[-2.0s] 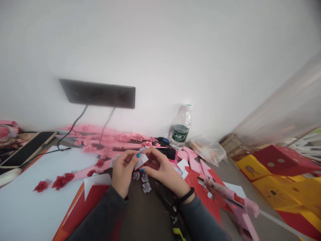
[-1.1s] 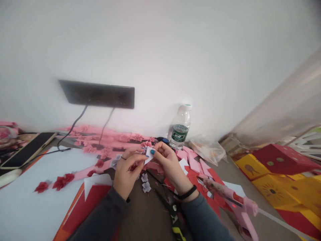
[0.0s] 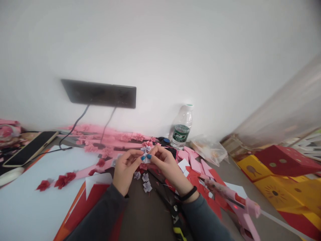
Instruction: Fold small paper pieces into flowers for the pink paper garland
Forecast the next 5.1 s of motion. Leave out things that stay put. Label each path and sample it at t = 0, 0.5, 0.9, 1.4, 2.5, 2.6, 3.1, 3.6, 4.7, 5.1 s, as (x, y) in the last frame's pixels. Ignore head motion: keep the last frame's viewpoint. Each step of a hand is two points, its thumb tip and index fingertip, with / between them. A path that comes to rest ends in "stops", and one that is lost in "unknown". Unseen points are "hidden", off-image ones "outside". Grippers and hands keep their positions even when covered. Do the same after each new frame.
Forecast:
left hand: (143, 156)/(142, 154) (144, 157)/(143, 155) (143, 156)/(143, 155) (143, 155)/(143, 154) (145, 157)/(144, 160) (145, 157)/(144, 159) (147, 159)/(146, 162) (150, 160)/(151, 158) (143, 154)/(148, 151) (148, 159)/(148, 148)
right hand: (147, 154)/(152, 159) (146, 156)/(151, 160) (146, 155)/(151, 160) (145, 156)/(151, 159) (150, 152)/(152, 157) (150, 152)/(152, 157) (150, 152)/(152, 157) (149, 153)/(151, 159) (151, 154)/(145, 152) (155, 153)/(148, 153)

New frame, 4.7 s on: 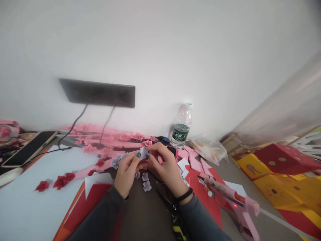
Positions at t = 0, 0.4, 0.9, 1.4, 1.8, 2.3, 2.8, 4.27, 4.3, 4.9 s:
left hand: (142, 154)/(147, 151) (147, 158)/(148, 147) (144, 154)/(145, 145) (143, 154)/(142, 149) (143, 155)/(143, 154) (143, 157)/(142, 154) (142, 155)/(140, 154) (140, 156)/(144, 150) (140, 156)/(144, 150) (143, 157)/(144, 150)
right hand: (150, 154)/(145, 151) (155, 152)/(148, 152) (149, 154)/(142, 153) (154, 151)/(148, 153) (148, 152)/(149, 157) (149, 152)/(149, 157) (144, 155)/(147, 161) (146, 157)/(151, 164) (146, 156)/(151, 164) (149, 158)/(148, 162)

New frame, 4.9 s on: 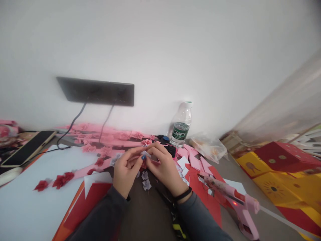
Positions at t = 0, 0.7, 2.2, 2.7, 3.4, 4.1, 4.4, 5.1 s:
left hand: (142, 156)/(143, 148) (141, 157)/(144, 150) (138, 156)/(139, 156) (140, 152)/(142, 157) (143, 154)/(142, 157) (145, 156)/(145, 159) (146, 159)/(140, 164) (148, 157)/(140, 167)
right hand: (149, 156)/(147, 161) (149, 157)/(149, 160) (145, 156)/(146, 163) (146, 155)/(146, 161) (149, 151)/(150, 160) (148, 152)/(151, 159) (146, 153)/(152, 162) (150, 150)/(154, 161)

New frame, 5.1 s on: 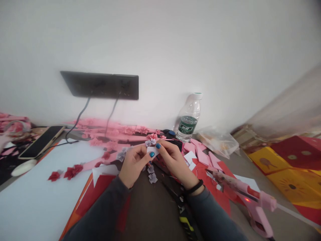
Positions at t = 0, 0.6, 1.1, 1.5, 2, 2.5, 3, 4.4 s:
left hand: (154, 151)/(146, 161) (154, 150)/(153, 156) (145, 145)/(149, 148) (148, 147)/(151, 148) (146, 146)/(150, 142) (146, 148)/(150, 144) (150, 150)/(152, 143) (148, 150)/(147, 146)
right hand: (156, 143)/(160, 155) (154, 145)/(156, 153) (149, 151)/(145, 147) (152, 148)/(150, 151) (150, 149)/(149, 149) (151, 149)/(150, 151) (154, 147)/(155, 151) (153, 146)/(153, 149)

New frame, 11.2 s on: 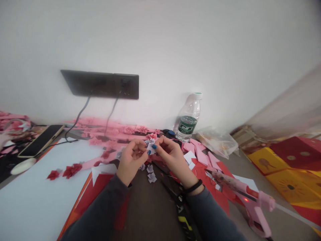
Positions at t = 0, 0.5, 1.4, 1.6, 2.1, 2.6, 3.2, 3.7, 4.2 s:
left hand: (150, 153)/(146, 147) (150, 150)/(146, 143) (147, 146)/(146, 140) (146, 145)/(145, 143) (148, 146)/(147, 147) (147, 147)/(149, 144) (149, 149)/(144, 143) (149, 147)/(149, 149) (147, 149)/(147, 150)
right hand: (153, 144)/(156, 149) (153, 144)/(156, 152) (156, 147)/(157, 147) (155, 149)/(153, 150) (150, 149)/(149, 152) (154, 147)/(154, 151) (150, 146)/(151, 147) (152, 145)/(153, 149) (151, 147)/(152, 150)

